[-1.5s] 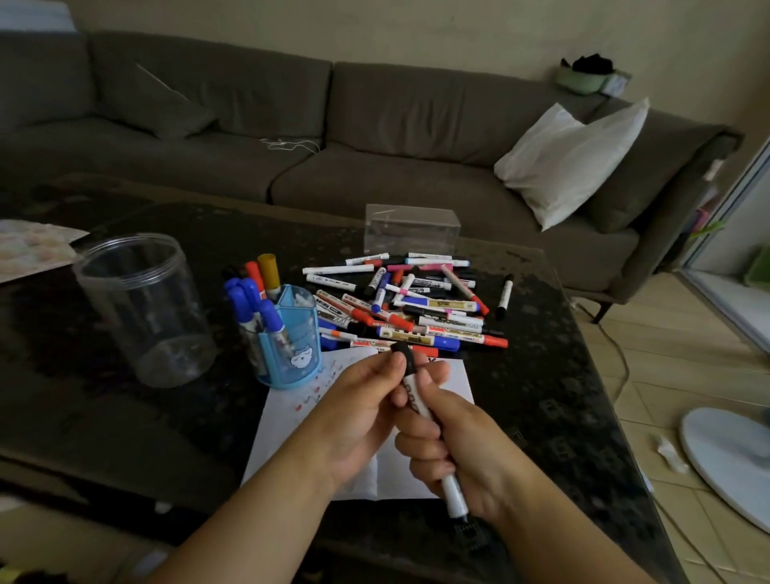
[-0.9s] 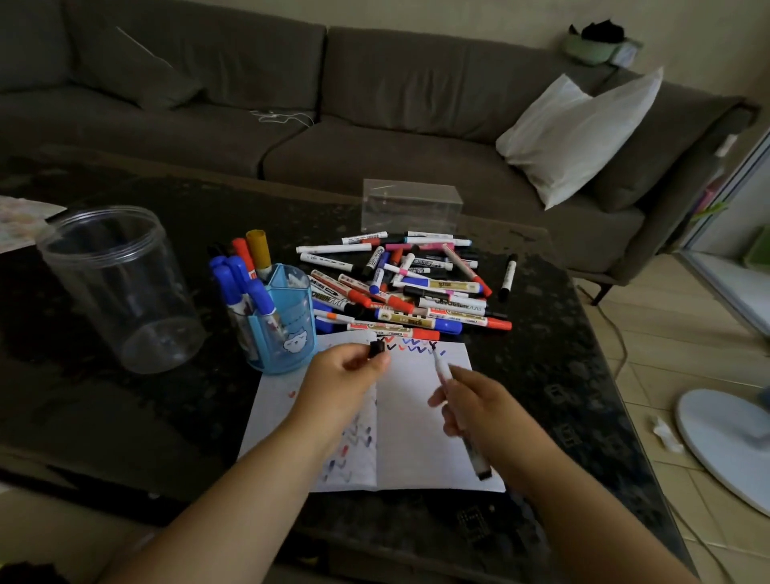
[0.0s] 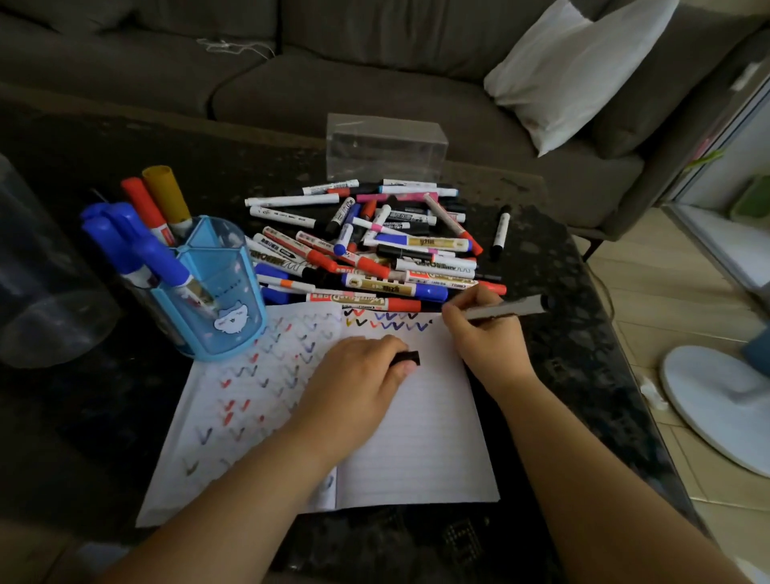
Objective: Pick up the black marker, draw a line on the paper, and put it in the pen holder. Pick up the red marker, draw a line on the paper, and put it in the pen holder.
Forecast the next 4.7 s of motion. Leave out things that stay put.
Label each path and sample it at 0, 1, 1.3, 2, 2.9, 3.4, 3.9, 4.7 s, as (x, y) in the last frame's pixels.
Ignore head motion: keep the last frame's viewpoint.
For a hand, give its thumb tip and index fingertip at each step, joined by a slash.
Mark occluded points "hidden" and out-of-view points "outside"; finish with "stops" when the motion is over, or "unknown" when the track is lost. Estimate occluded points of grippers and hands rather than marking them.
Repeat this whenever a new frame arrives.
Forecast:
black-capped white marker: (493, 309) (493, 310) (512, 304) (616, 346) (362, 365) (258, 343) (202, 257) (193, 284)
left hand: (417, 355)/(410, 346) (417, 355)/(411, 341) (406, 354)/(407, 351) (411, 388)/(425, 372) (296, 408)/(296, 420) (176, 376)/(179, 327) (167, 350)/(165, 288) (328, 348)/(329, 317)
right hand: (444, 304)/(448, 311) (450, 306)/(462, 317) (458, 287)/(463, 299) (494, 321)/(514, 370) (316, 372)/(333, 408) (211, 356)/(201, 329) (173, 233)/(192, 240) (394, 299)/(390, 272)

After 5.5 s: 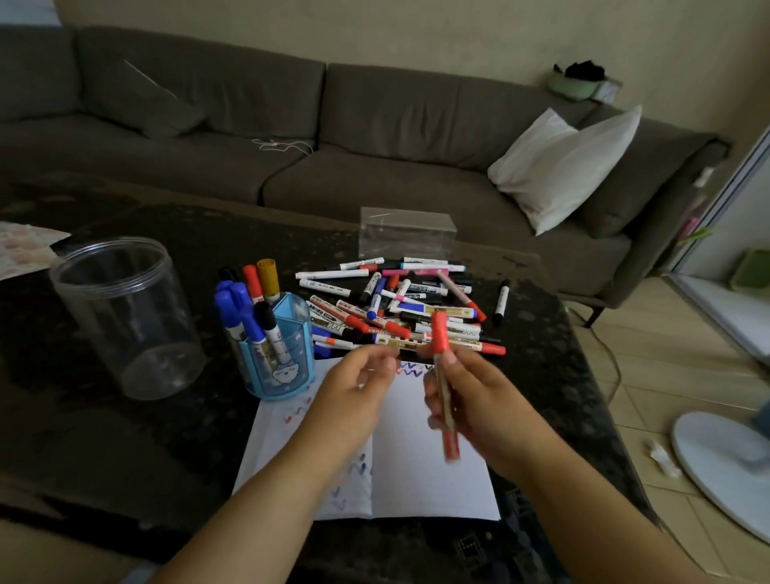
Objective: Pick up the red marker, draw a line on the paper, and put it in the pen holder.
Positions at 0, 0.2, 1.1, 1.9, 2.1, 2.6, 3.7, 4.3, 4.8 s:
red marker: (445, 385) (446, 452) (484, 424) (498, 373) (500, 373) (494, 372) (535, 367) (489, 389) (461, 385)
left hand: (393, 352)/(406, 346) (405, 375)/(441, 382) (401, 385)/(405, 383) (438, 409)/(441, 398) (436, 412)/(437, 403) (438, 409)/(439, 397) (431, 382)/(432, 369) (429, 411)/(439, 388) (404, 405)/(405, 402)
right hand: (440, 354)/(415, 361) (430, 395)/(411, 433) (478, 398)/(470, 372) (461, 360)/(467, 367) (465, 359)/(471, 370) (459, 360)/(467, 373) (496, 347)/(494, 368) (440, 368)/(454, 406) (422, 363)/(434, 398)

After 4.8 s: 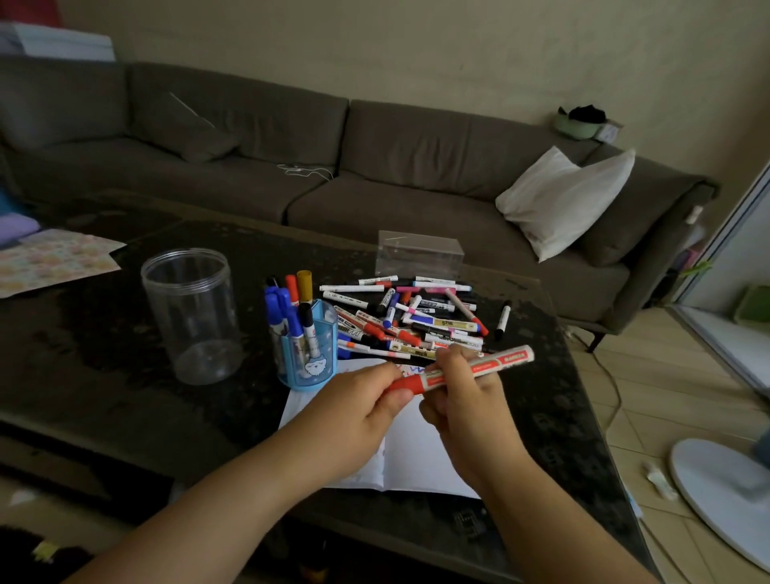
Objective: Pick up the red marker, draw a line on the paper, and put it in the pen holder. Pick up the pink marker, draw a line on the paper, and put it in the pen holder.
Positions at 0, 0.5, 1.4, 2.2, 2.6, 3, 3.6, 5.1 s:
red marker: (461, 371) (366, 397) (309, 341) stops
slim white pink marker: (385, 354) (385, 354) hidden (369, 354) (405, 339) (447, 409) (450, 451) (424, 367)
left hand: (417, 379)/(418, 380) (341, 389)/(335, 391) (329, 376)/(332, 356) (368, 373)/(371, 359) (375, 367)/(380, 360) (409, 357)/(430, 358) (397, 341)/(408, 350) (397, 395)/(390, 400)
right hand: (432, 351)/(440, 375) (342, 398)/(335, 375) (346, 329)/(345, 314) (395, 351)/(395, 342) (413, 336)/(411, 335) (434, 371)/(411, 384) (433, 429)/(418, 441) (398, 359)/(410, 375)

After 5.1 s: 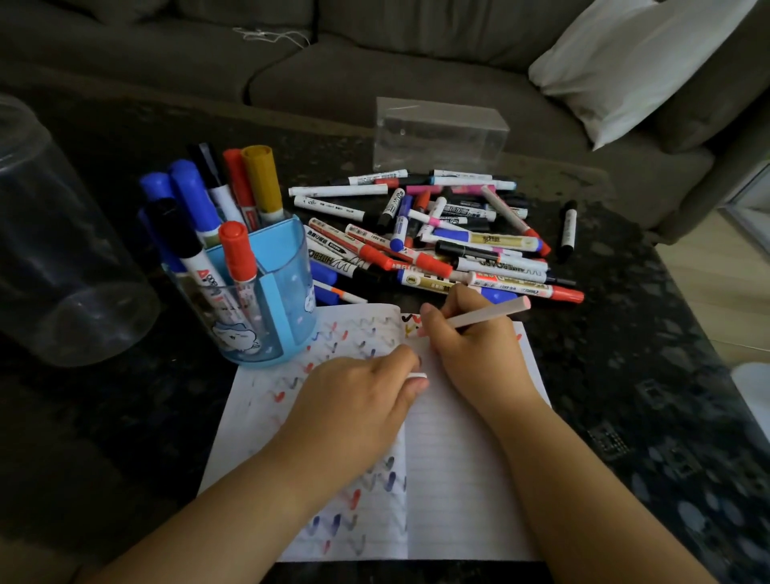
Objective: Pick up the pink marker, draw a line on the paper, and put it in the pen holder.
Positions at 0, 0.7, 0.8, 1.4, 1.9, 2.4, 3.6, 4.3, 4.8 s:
slim white pink marker: (469, 319) (488, 312) (502, 309) (591, 352) outside (650, 567) (334, 455) (307, 250) (243, 259)
left hand: (425, 374)/(411, 377) (425, 375)/(416, 376) (426, 373)/(417, 373) (390, 361)/(406, 374) (428, 479)/(463, 508) outside (290, 444)/(264, 475) (189, 371)/(183, 306) (197, 340)/(190, 266)
right hand: (422, 304)/(444, 332) (437, 304)/(453, 330) (446, 297)/(453, 322) (523, 328)/(511, 359) (624, 452)/(634, 549) outside (288, 462)/(267, 429) (297, 244)/(280, 235) (234, 226)/(236, 233)

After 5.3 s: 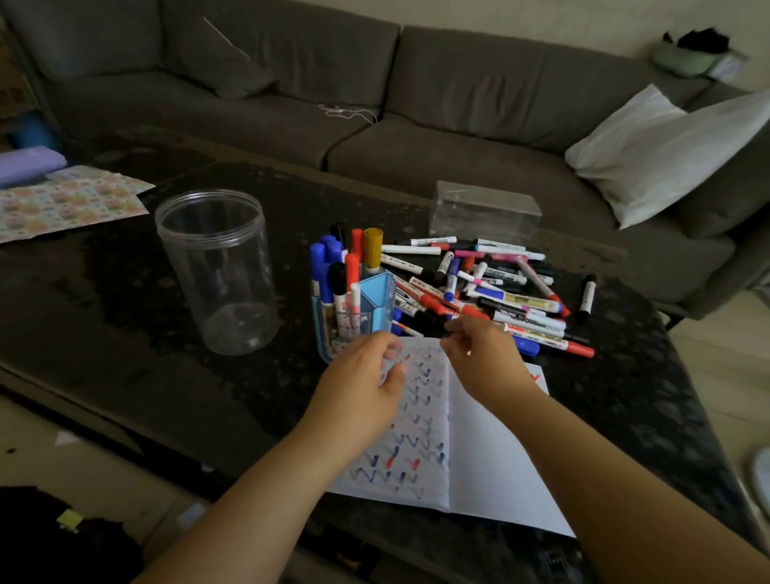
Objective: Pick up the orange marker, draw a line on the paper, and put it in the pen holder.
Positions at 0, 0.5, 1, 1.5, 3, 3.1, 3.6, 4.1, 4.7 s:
slim white orange marker: (407, 329) (406, 330) (471, 318) (531, 444) (536, 363) (528, 362) (517, 366) (518, 367) (552, 351)
left hand: (405, 353)/(405, 331) (407, 354)/(406, 335) (420, 361)/(426, 348) (495, 375)/(531, 385) (470, 405)/(465, 402) (469, 404)/(464, 401) (472, 408)/(468, 403) (472, 410)/(468, 402) (456, 373)/(471, 377)
right hand: (444, 334)/(443, 318) (413, 324)/(416, 325) (476, 303)/(480, 303) (510, 390)/(488, 403) (494, 347)/(481, 360) (487, 345)/(479, 361) (473, 352)/(486, 369) (478, 356)/(494, 374) (510, 340)/(507, 352)

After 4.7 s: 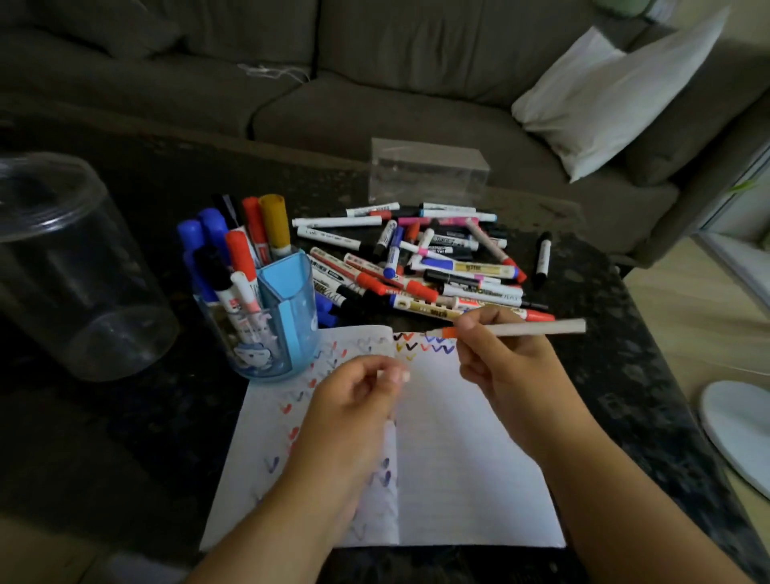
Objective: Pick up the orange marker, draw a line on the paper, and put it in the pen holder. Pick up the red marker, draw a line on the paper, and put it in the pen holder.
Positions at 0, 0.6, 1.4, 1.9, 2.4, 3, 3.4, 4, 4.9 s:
slim white orange marker: (508, 329) (517, 342) (465, 373) (385, 369) (288, 239) (250, 314) stops
red marker: (505, 311) (505, 311) (505, 311) (505, 311) (505, 311) (505, 311) (505, 311) (496, 310) (475, 444)
blue pen holder: (262, 320) (262, 320) (262, 320) (262, 320) (266, 311) (268, 305) (263, 319) stops
left hand: (396, 368)/(413, 372) (407, 373)/(428, 366) (403, 399)/(418, 422) (353, 366)/(348, 375) (254, 336)/(230, 264) (286, 335)/(278, 325) (380, 347)/(375, 334) (409, 348)/(406, 339) (486, 417)/(487, 430)
right hand: (457, 320)/(455, 334) (459, 335)/(457, 357) (415, 370)/(418, 405) (367, 384)/(357, 367) (270, 228)/(253, 243) (314, 317)/(314, 295) (478, 338)/(479, 312) (486, 315)/(475, 289) (472, 392)/(441, 388)

